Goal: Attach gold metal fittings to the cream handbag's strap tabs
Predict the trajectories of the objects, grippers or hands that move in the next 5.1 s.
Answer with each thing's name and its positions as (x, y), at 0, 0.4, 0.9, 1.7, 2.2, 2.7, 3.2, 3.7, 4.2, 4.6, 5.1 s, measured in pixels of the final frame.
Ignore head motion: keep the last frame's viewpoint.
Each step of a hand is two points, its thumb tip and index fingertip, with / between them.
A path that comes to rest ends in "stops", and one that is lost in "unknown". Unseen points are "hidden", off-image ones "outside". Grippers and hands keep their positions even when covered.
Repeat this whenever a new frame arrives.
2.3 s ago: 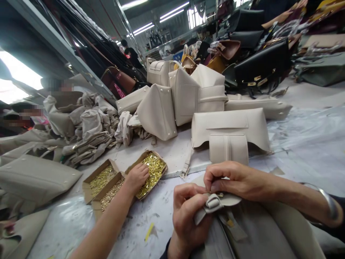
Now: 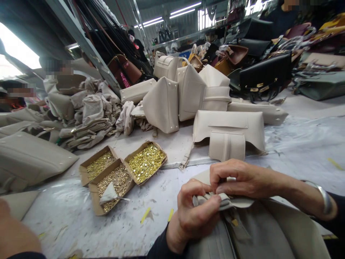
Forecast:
cream handbag: (253, 230) (250, 231) (254, 234) (252, 246) (241, 229) (239, 222) (240, 222) (241, 221) (243, 223) (240, 223) (235, 224)
left hand: (216, 206)/(220, 203) (210, 199)/(216, 194) (205, 191)/(212, 182) (206, 175)/(203, 168) (206, 161)/(204, 153) (209, 162)/(206, 154) (206, 164)/(204, 156) (207, 168)/(206, 155) (200, 160)/(202, 158) (199, 158)/(203, 156) (201, 161)/(201, 158)
right hand: (216, 194)/(218, 197) (216, 190)/(213, 193) (209, 181)/(213, 185) (219, 182)/(209, 170) (213, 163)/(206, 157) (217, 163)/(208, 157) (213, 164)/(207, 157) (212, 163)/(207, 158) (209, 160)/(204, 153) (205, 151)/(203, 154) (205, 148)/(204, 152)

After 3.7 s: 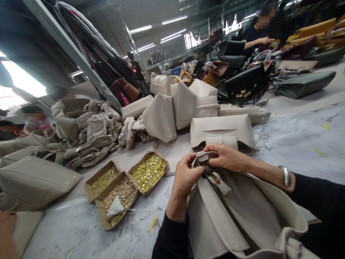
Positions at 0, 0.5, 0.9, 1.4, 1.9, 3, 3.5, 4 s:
cream handbag: (240, 212) (242, 214) (240, 215) (236, 217) (229, 220) (229, 207) (219, 201) (205, 196)
left hand: (205, 168)/(203, 157) (198, 162)/(200, 160) (197, 160)/(201, 158) (199, 163)/(199, 160) (195, 161)/(192, 165) (202, 159)/(201, 158) (199, 160)/(193, 155) (182, 159)/(180, 156)
right hand: (209, 163)/(205, 159) (205, 160)/(201, 154) (201, 153)/(201, 156) (201, 151)/(201, 155) (200, 150)/(201, 155) (204, 148)/(204, 153) (197, 151)/(200, 153) (176, 153)/(183, 153)

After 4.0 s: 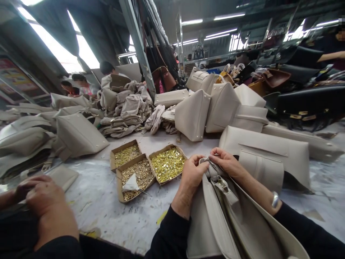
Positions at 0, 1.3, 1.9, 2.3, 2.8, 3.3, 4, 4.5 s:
cream handbag: (232, 216) (235, 216) (229, 213) (234, 215) (237, 218) (243, 208) (255, 204) (260, 212)
left hand: (211, 164)/(208, 160) (210, 164)/(209, 162) (212, 167)/(211, 160) (215, 166)/(213, 158) (215, 172)/(213, 162) (215, 175)/(222, 170) (228, 180)/(238, 177) (227, 180)/(239, 176)
right hand: (209, 156)/(212, 158) (216, 167)/(217, 171) (218, 164)/(217, 170) (219, 166)/(218, 157) (223, 170)/(217, 158) (226, 173)/(221, 164) (238, 169)/(232, 171) (241, 172)/(237, 177)

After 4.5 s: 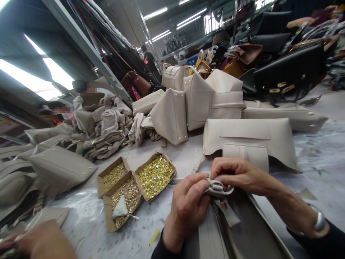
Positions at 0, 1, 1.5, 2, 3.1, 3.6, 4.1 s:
cream handbag: (237, 227) outside outside outside (238, 258) (241, 257) (243, 252)
left hand: (205, 189)/(214, 185) (205, 188)/(208, 177) (190, 219)/(185, 199) outside/(117, 253) (180, 220)/(183, 248) (223, 217)/(226, 209) unknown
right hand: (214, 181)/(214, 184) (274, 204)/(264, 204) unknown

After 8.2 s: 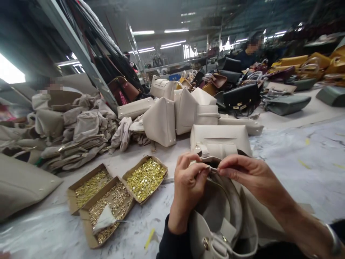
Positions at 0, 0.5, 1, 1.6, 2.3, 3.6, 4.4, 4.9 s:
cream handbag: (226, 216) (226, 208) (226, 206) (222, 208) (222, 211) (225, 209) (227, 213) (228, 213)
left hand: (206, 168)/(209, 169) (210, 169)/(214, 172) (209, 168)/(215, 170) (208, 169)/(214, 175) (209, 170)/(215, 174) (212, 171)/(221, 170) (196, 167)/(196, 157) (201, 170)/(208, 163)
right hand: (219, 171)/(218, 169) (221, 168)/(220, 168) (221, 167)/(218, 170) (218, 168)/(216, 168) (215, 169)/(215, 169) (219, 168)/(218, 167) (219, 176)/(214, 178) (222, 171)/(220, 174)

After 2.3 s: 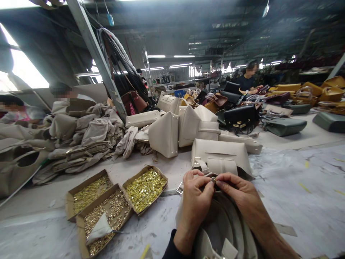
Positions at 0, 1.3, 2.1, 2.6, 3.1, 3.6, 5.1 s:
cream handbag: (221, 227) (224, 223) (226, 228) (227, 230) (232, 230) (237, 224) (227, 220)
small gold fitting post: (214, 181) (217, 180) (214, 189) (219, 186) (229, 181) (227, 172) hidden
left hand: (210, 183)/(215, 187) (213, 185)/(222, 184) (197, 179)/(198, 170) (203, 183)/(210, 177) (209, 181)/(217, 178) (216, 173)/(215, 176) (210, 173)/(212, 182)
right hand: (215, 182)/(215, 183) (219, 182)/(218, 181) (219, 190)/(215, 191) (222, 185)/(220, 188) (231, 178)/(229, 181) (229, 171)/(227, 174) (218, 181)/(213, 183)

